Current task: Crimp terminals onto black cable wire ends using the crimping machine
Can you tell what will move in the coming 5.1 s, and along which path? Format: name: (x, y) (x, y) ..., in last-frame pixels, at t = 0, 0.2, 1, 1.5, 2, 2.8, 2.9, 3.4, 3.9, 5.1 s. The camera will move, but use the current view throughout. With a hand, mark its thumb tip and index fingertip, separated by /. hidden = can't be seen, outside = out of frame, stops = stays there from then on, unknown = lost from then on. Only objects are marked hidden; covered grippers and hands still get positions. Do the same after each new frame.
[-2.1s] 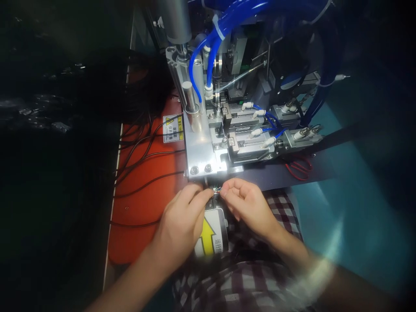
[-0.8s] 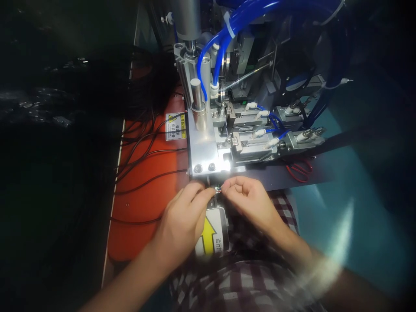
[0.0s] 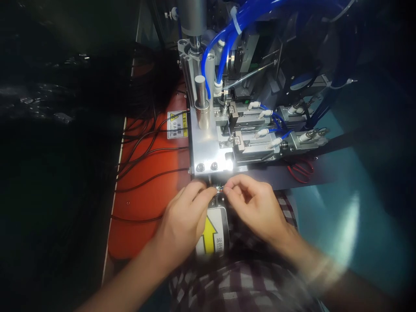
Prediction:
right hand: (227, 190)/(227, 196) (226, 191)/(225, 196) (228, 191)/(226, 196) (231, 187)/(227, 190) (223, 188)/(224, 192) (226, 188)/(227, 195) (226, 187)/(228, 195) (225, 189)/(227, 194) (221, 181)/(228, 194) (223, 186)/(226, 195)

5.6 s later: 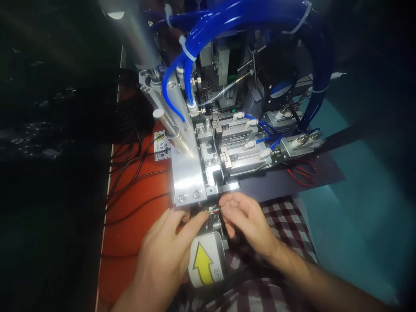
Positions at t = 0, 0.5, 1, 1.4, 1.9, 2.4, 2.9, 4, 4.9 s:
black cable with stripped wire ends: (120, 255) (122, 253) (103, 280) outside outside outside outside outside outside
right hand: (219, 209)/(220, 210) (213, 210)/(218, 213) (211, 204)/(218, 215) (212, 209)/(219, 219) (214, 211)/(220, 221) (215, 209)/(220, 217) (213, 213)/(216, 220) (216, 211)/(219, 218) (215, 212)/(220, 221)

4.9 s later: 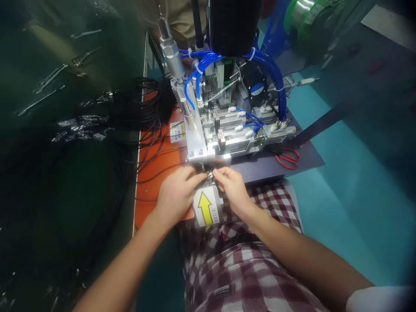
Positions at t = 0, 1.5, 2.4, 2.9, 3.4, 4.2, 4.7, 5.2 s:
black cable with stripped wire ends: (144, 202) (140, 188) (139, 179) (151, 184) stops
black cable with stripped wire ends: hidden hidden hidden (104, 212) (112, 210) (139, 234) (144, 222) (142, 215)
left hand: (196, 181)/(205, 177) (174, 196)/(190, 179) (168, 174)/(182, 162) (113, 231)/(119, 224) (161, 224)/(173, 217) (195, 232)/(203, 224) (217, 194)/(219, 187) (208, 188)/(211, 182)
right hand: (212, 170)/(216, 179) (210, 171)/(215, 179) (252, 202)/(252, 209) (243, 244)/(253, 249) (225, 249)/(213, 244) (219, 218)/(219, 207) (227, 187)/(225, 192) (212, 187)/(217, 197)

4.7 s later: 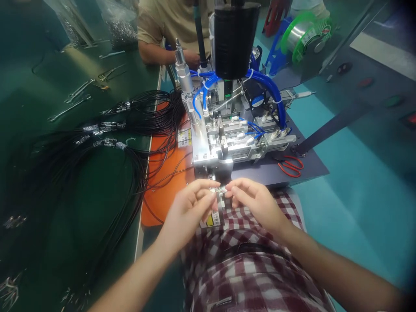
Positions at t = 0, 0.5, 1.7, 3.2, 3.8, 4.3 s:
black cable with stripped wire ends: (152, 213) (150, 207) stops
left hand: (218, 192)/(221, 187) (210, 187)/(214, 183) (218, 194)/(213, 202) (213, 183)/(210, 191) (213, 185)/(210, 192) (213, 188)/(211, 196)
right hand: (228, 187)/(226, 192) (214, 186)/(219, 196) (215, 189)/(218, 196) (213, 187)/(216, 190) (214, 188)/(218, 191) (215, 182)/(217, 190)

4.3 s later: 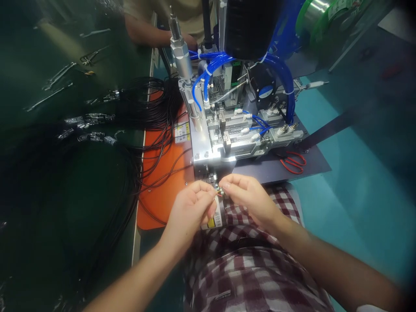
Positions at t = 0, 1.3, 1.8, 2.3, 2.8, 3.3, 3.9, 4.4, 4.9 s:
black cable with stripped wire ends: (149, 214) (149, 217) (148, 219) (151, 211) (152, 210) (152, 209) stops
left hand: (216, 190)/(213, 199) (217, 193)/(214, 201) (213, 188)/(214, 189) (204, 185)/(213, 179) (203, 183)/(213, 178) stops
right hand: (219, 185)/(220, 192) (219, 188)/(223, 197) (219, 180)/(226, 187) (217, 172)/(222, 179) (218, 174)/(221, 179) (220, 175)/(222, 180) stops

